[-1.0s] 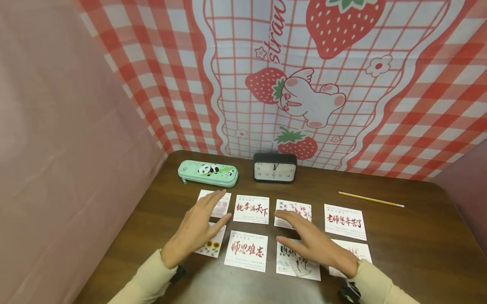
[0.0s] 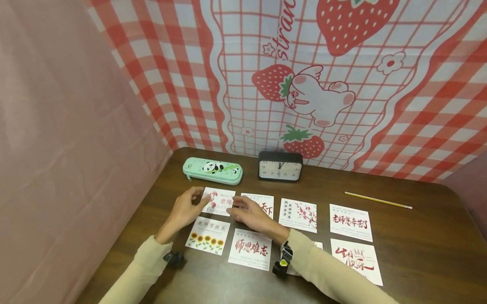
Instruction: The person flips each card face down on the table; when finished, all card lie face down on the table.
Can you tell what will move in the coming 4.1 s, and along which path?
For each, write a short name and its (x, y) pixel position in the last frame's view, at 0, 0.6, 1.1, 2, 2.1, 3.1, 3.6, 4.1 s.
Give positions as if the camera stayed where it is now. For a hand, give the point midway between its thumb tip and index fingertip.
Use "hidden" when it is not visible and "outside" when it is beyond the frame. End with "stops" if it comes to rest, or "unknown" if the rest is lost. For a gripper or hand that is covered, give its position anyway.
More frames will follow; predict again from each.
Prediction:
pink tulip greeting card: (218, 202) (218, 201) (216, 199) (219, 191) (220, 191) (215, 196) stops
left hand: (207, 193) (207, 193) (211, 195) (220, 194) (218, 192) (199, 195) (199, 200) (201, 201)
right hand: (230, 203) (232, 196) (233, 193) (224, 193) (223, 192) (230, 198) stops

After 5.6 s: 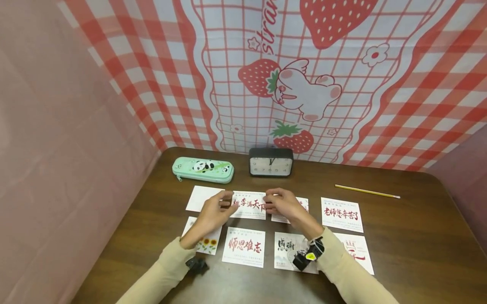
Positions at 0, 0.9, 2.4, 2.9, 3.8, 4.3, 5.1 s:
red calligraphy card (桃李满天下): (248, 205) (249, 205) (249, 202) (248, 201) (248, 189) (245, 192) (248, 199)
left hand: (235, 199) (240, 200) (246, 207) (248, 208) (245, 195) (234, 188) (229, 198)
right hand: (264, 196) (267, 205) (269, 197) (264, 194) (250, 195) (252, 196) (264, 200)

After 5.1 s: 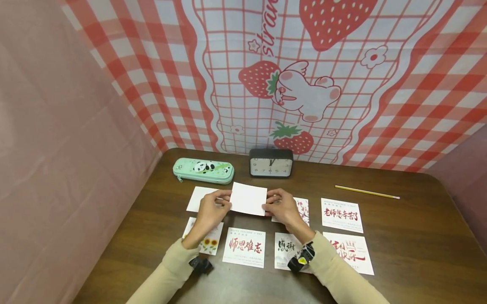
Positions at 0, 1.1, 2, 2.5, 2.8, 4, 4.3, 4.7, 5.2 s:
left hand: (229, 198) (231, 203) (264, 203) (278, 207) (281, 207) unknown
right hand: (264, 200) (264, 201) (298, 197) (310, 205) (312, 208) (311, 207) (311, 205) (315, 201) (305, 203)

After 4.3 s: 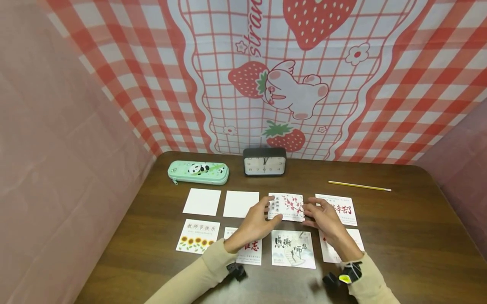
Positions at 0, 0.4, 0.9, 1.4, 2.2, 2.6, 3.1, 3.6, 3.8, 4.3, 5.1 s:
left hand: (278, 205) (283, 207) (289, 206) (289, 200) (276, 198) (273, 203) (272, 205) (272, 206) (274, 205) (300, 210) (324, 209)
right hand: (305, 202) (308, 197) (298, 199) (292, 201) (302, 201) (306, 201) (302, 201) (301, 199) (304, 198) (322, 198) (355, 206)

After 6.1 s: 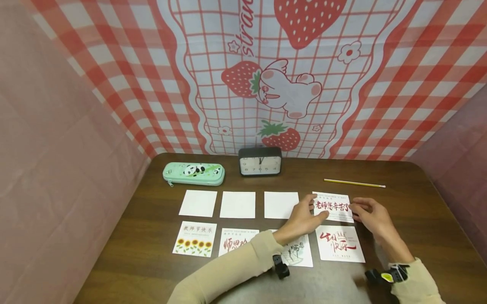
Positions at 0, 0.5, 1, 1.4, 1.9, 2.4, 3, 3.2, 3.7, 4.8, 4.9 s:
red calligraphy card (老师您辛苦了): (333, 207) (333, 204) (332, 200) (334, 193) (333, 196) (332, 200) (331, 204) (331, 206) stops
left hand: (321, 203) (326, 203) (331, 200) (335, 198) (325, 195) (314, 198) (314, 203) (314, 206) (314, 203) (233, 204) (226, 205)
right hand: (352, 203) (355, 196) (347, 195) (336, 198) (339, 197) (344, 200) (344, 203) (345, 203) (345, 202) (251, 223) (244, 226)

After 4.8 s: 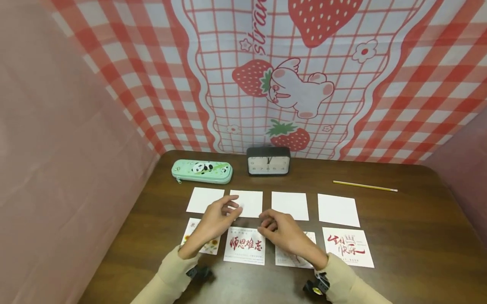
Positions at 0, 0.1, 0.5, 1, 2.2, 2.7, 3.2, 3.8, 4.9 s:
left hand: (240, 203) (233, 204) (207, 212) (193, 220) (193, 224) (204, 228) (201, 225) (187, 219) (184, 230)
right hand: (259, 223) (252, 225) (227, 234) (221, 237) (220, 231) (210, 231) stops

